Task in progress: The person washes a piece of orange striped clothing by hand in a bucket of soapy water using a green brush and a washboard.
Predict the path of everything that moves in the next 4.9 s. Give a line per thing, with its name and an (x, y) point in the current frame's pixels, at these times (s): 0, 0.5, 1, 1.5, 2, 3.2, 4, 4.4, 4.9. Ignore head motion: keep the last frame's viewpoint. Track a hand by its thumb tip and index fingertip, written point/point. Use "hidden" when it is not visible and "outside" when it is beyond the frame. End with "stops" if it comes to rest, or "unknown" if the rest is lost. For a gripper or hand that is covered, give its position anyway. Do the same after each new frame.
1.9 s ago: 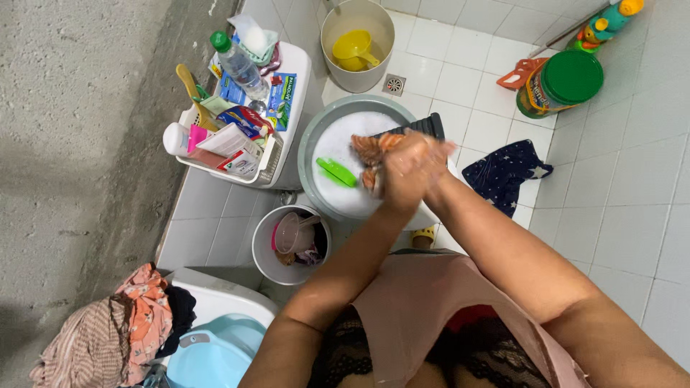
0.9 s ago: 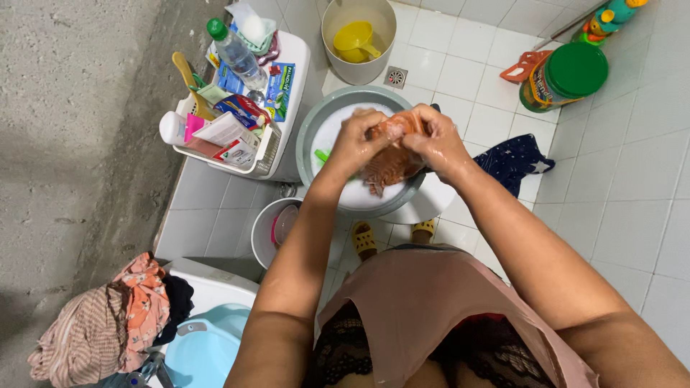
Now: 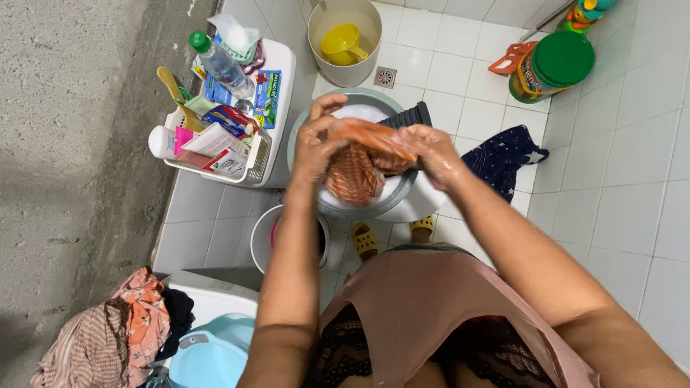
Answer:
orange striped garment: (364, 156) (384, 172) (379, 157) (364, 148) (375, 163) (395, 160) (362, 117) (373, 151) (385, 155)
left hand: (344, 132)/(343, 119) (375, 123)/(368, 125) (380, 115)/(363, 97) (311, 137)/(306, 140) (382, 131)/(391, 131) (393, 133)/(385, 133) (328, 96)/(331, 62) (371, 134)/(371, 129) (426, 138)/(423, 140)
right hand: (403, 131)/(398, 136) (385, 149)/(374, 156) (375, 144)/(362, 163) (398, 131)/(393, 144) (392, 145)/(386, 144) (397, 133)/(391, 146) (386, 160)/(386, 160) (393, 145)/(398, 160) (395, 119)/(376, 133)

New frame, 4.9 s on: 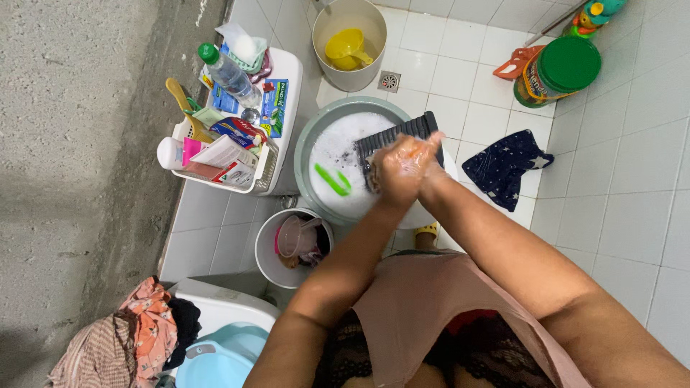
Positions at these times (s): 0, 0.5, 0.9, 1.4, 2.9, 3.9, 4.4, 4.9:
orange striped garment: (390, 165) (385, 155) (392, 141) (374, 158) (388, 181) (396, 174) stops
left hand: (431, 148)/(428, 150) (393, 122)/(379, 112) (373, 156)/(369, 143) (429, 152)/(419, 143) (446, 163)/(445, 161) (364, 173)/(358, 156) (383, 159)/(374, 136) (402, 360)/(417, 329)
right hand: (400, 128)/(381, 142) (376, 185)/(370, 175) (412, 116)/(401, 122) (421, 151)/(416, 149) (410, 128)/(392, 138) (394, 163)/(391, 166) (396, 164)/(394, 168) (395, 167)/(396, 169)

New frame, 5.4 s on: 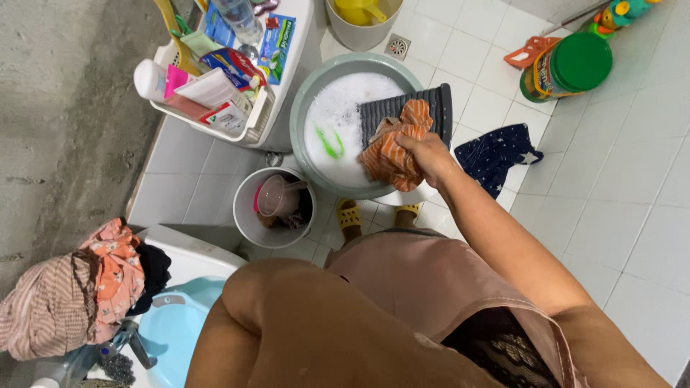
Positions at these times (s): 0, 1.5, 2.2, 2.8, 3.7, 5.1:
orange striped garment: (396, 149) (388, 141) (376, 126) (402, 149) (397, 145) (374, 131)
left hand: (383, 363)/(412, 304) (378, 94)/(370, 89) (458, 152)/(448, 141) (407, 122)/(396, 126) (413, 147)/(398, 121) (379, 84)/(367, 85)
right hand: (399, 137)/(395, 139) (413, 98)/(408, 105) (412, 117)/(399, 115) (419, 113)/(405, 126) (409, 131)/(407, 134) (370, 151)/(369, 168)

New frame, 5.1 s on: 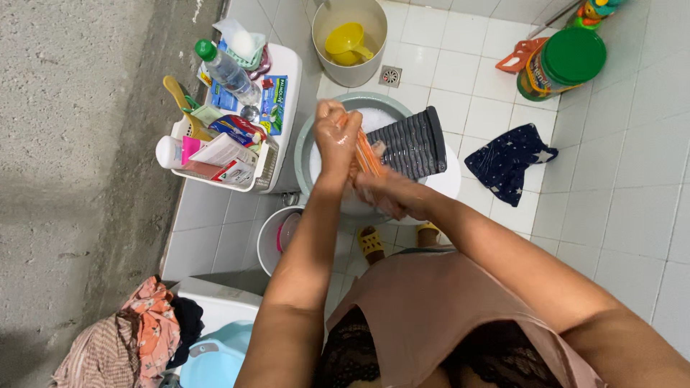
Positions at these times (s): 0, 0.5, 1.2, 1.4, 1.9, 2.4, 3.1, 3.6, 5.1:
orange striped garment: (364, 157) (382, 160) (377, 159) (384, 170) (388, 157) (397, 170) (349, 133) (373, 161) (390, 143)
left hand: (361, 115)/(350, 119) (378, 169)/(370, 151) (423, 149)/(416, 150) (383, 130)/(372, 141) (365, 150)/(361, 151) (401, 150)/(395, 154) (313, 108)/(322, 81) (368, 143)/(366, 133) (352, 144)/(354, 134)
right hand: (363, 177)/(366, 192) (389, 130)/(377, 150) (393, 142)/(383, 148) (397, 136)/(390, 144) (412, 126)/(397, 137) (403, 140)/(388, 148) (381, 180)/(384, 184) (385, 172)/(392, 173) (420, 104)/(416, 115)

